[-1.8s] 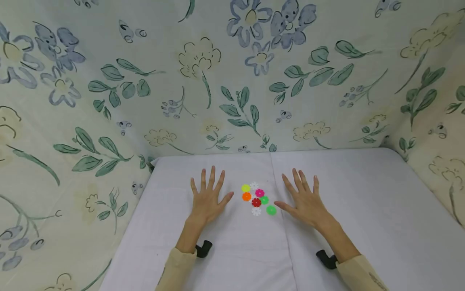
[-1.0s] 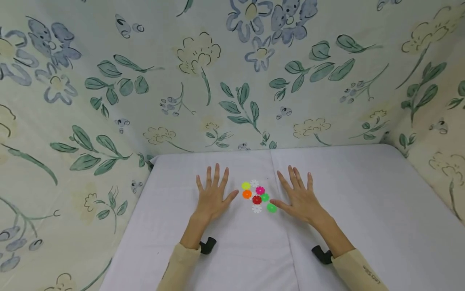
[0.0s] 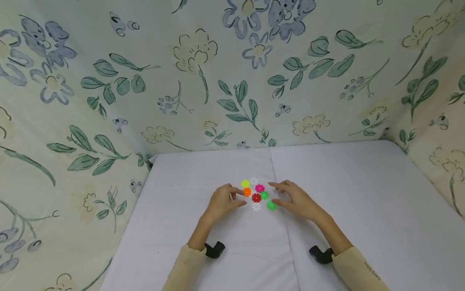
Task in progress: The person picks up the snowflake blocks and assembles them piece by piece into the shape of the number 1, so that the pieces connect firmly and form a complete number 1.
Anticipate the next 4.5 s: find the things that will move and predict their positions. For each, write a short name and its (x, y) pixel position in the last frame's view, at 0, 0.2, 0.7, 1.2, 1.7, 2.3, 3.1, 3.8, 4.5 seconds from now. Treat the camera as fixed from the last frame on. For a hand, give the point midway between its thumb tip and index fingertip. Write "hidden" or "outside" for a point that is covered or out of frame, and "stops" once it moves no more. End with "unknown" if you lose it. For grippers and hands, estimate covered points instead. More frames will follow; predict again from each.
white snowflake block: (256, 206) (256, 206) (256, 206) (257, 206) (257, 206) (258, 206) (259, 204) (260, 199) (257, 192)
green snowflake block: (272, 205) (272, 205) (272, 205) (272, 204) (272, 204) (272, 204) (275, 203) (271, 196) (269, 190)
left hand: (248, 200) (251, 205) (257, 208) (258, 208) (259, 207) (258, 208) (260, 203) (261, 197) (261, 188)
right hand: (275, 194) (275, 199) (277, 205) (277, 205) (277, 204) (277, 205) (280, 204) (276, 198) (275, 190)

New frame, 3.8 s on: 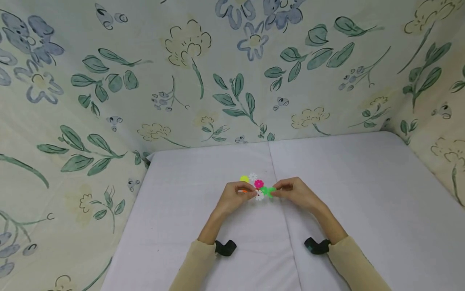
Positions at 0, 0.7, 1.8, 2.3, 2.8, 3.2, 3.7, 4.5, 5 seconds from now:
white snowflake block: (259, 196) (255, 189) (256, 187) (256, 187) (257, 188) (256, 190) (255, 189) stops
green snowflake block: (270, 192) (268, 186) (264, 185) (264, 185) (264, 186) (262, 186) (262, 188) (259, 188) (258, 190)
left hand: (260, 193) (259, 185) (258, 183) (258, 182) (259, 183) (259, 184) (258, 184) (258, 187) (257, 188)
right hand: (275, 194) (274, 186) (272, 184) (271, 184) (271, 184) (270, 186) (270, 187) (267, 189) (264, 191)

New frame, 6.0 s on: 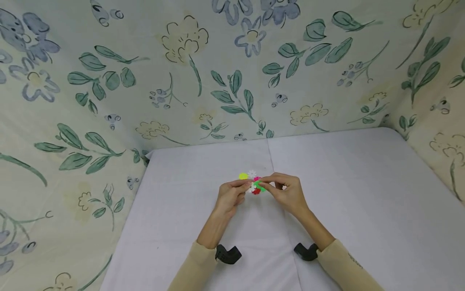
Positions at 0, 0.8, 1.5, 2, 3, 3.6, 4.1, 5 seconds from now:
right hand: (264, 185) (264, 182) (263, 186) (260, 190) (259, 194) (261, 183) stops

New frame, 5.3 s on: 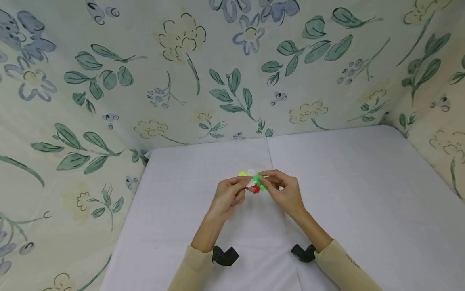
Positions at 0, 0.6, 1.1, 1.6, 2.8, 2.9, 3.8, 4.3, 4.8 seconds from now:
white snowflake block: (251, 182) (252, 184) (250, 186) (250, 184) (242, 186) (242, 186) (244, 185) (244, 186) (246, 189)
green snowflake block: (256, 179) (256, 180) (255, 182) (255, 181) (245, 180) (245, 180) (249, 181) (248, 186) (250, 188)
left hand: (255, 179) (256, 180) (255, 180) (255, 179) (244, 183) (245, 183) (248, 182) (248, 183) (251, 186)
right hand: (263, 179) (263, 180) (261, 182) (261, 180) (259, 184) (260, 185) (259, 189) stops

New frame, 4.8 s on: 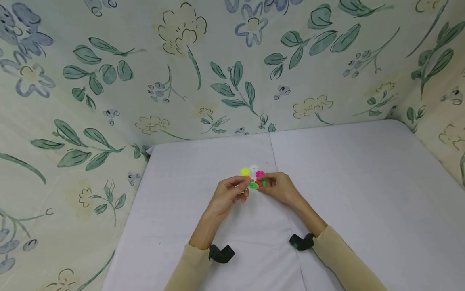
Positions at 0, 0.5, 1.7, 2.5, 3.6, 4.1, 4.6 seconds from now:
green snowflake block: (253, 185) (252, 185) (250, 179) (249, 176) stops
red snowflake block: (259, 184) (259, 184) (259, 175) (257, 173) (257, 172) (254, 173) (253, 175)
right hand: (262, 186) (262, 185) (265, 173) (265, 170) (263, 171) (260, 171) (258, 173)

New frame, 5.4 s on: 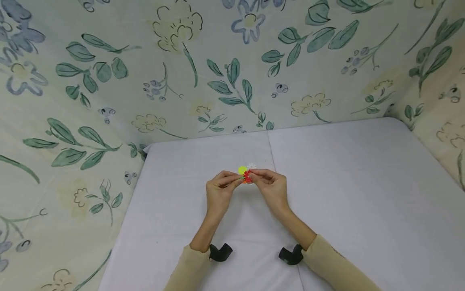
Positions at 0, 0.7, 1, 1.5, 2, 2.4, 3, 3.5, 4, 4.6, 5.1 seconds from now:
right hand: (253, 173) (254, 170) (253, 172) (252, 175) (252, 176) (252, 175) (251, 174) (252, 174) (253, 173) (262, 165) (264, 175)

